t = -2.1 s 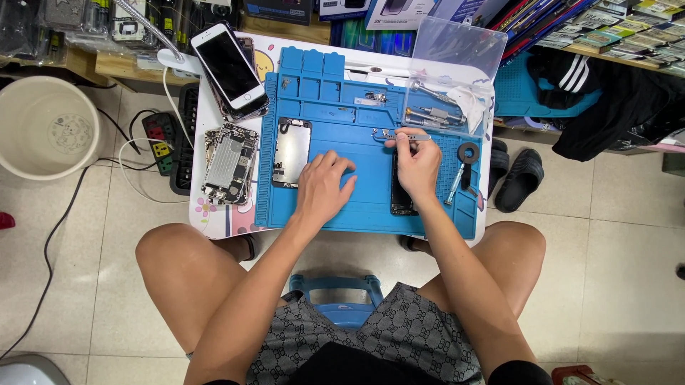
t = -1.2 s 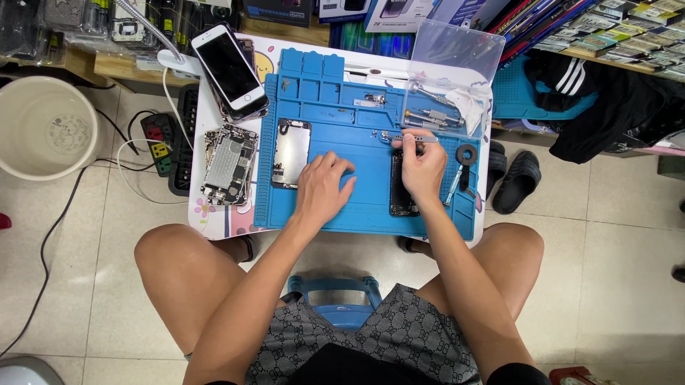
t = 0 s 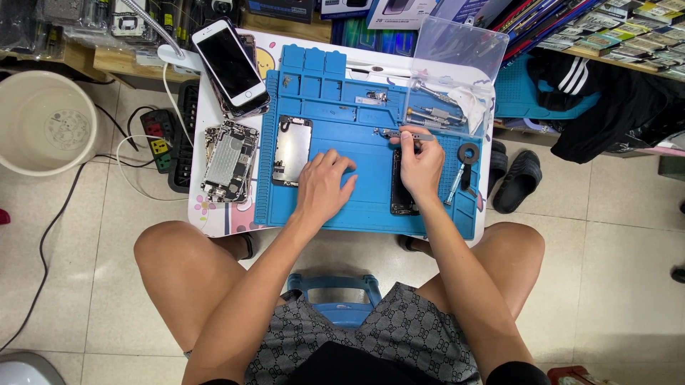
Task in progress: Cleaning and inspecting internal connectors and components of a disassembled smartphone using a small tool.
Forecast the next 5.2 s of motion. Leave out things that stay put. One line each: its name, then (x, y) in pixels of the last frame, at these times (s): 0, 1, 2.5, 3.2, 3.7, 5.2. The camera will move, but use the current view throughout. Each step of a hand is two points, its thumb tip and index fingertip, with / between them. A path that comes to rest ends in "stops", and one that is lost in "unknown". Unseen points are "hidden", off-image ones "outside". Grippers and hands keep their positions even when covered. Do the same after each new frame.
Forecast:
black opened phone chassis: (405, 183) (405, 183) (359, 186) (363, 190) stops
phone screen assembly with metal backing: (292, 151) (292, 151) (292, 151) (292, 151) (295, 149) (337, 81)
metal tweezers: (408, 136) (427, 169) (434, 166) (422, 168) (418, 172) (418, 172)
small precision screwdriver: (455, 184) (455, 184) (455, 184) (455, 184) (455, 184) (477, 202)
left hand: (354, 178)/(352, 171) (354, 178)/(352, 171) (352, 182)/(347, 151) (355, 187)/(351, 156) (322, 159)/(307, 136) (330, 107)/(343, 66)
right hand: (406, 134)/(398, 132) (424, 176)/(427, 183) (428, 162)/(422, 157) (416, 185)/(414, 174) (420, 184)/(417, 175) (452, 167)/(453, 163)

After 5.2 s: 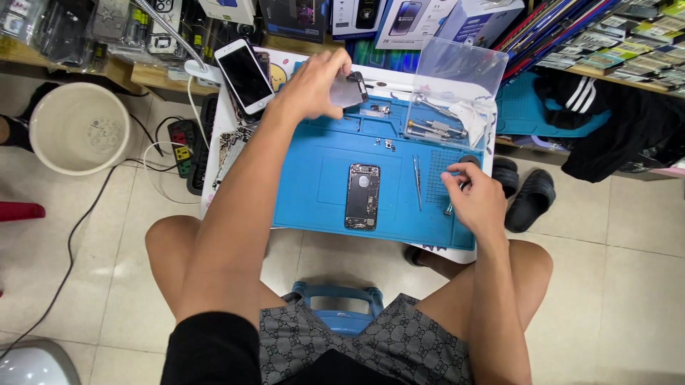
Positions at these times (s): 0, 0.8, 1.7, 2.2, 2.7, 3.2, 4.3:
phone screen assembly with metal backing: (338, 92) (325, 75) (317, 72) stops
small precision screwdriver: (454, 200) (460, 191) (447, 183) (407, 168) (402, 166) (373, 156) (361, 158)
left hand: (332, 116)/(344, 78) (322, 98)/(335, 79) (354, 210)/(346, 183) (365, 195)/(359, 169) (368, 197)/(360, 173) (367, 197)/(354, 173) (362, 191)/(350, 168)
right hand: (446, 174)/(448, 172) (451, 197)/(461, 193) (427, 178)/(424, 170) (400, 167)/(406, 166) (397, 164)/(403, 160) (366, 155)/(369, 144) (359, 152)/(361, 151)

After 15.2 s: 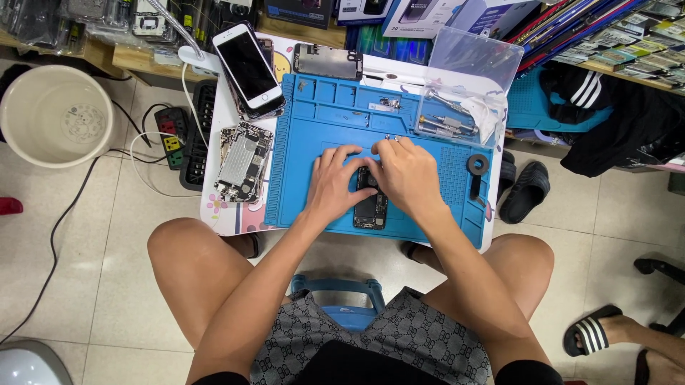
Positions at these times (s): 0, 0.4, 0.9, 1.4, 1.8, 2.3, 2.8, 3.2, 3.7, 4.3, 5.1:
right hand: (372, 158)/(378, 154) (379, 165)/(373, 157) (371, 160)/(371, 159) (374, 161)/(373, 154) (378, 164)/(376, 157) (376, 166)/(374, 162) (381, 169)/(376, 159) (378, 168)/(376, 160) (386, 162)/(384, 156) (375, 164)/(371, 158) (372, 165)/(370, 160)

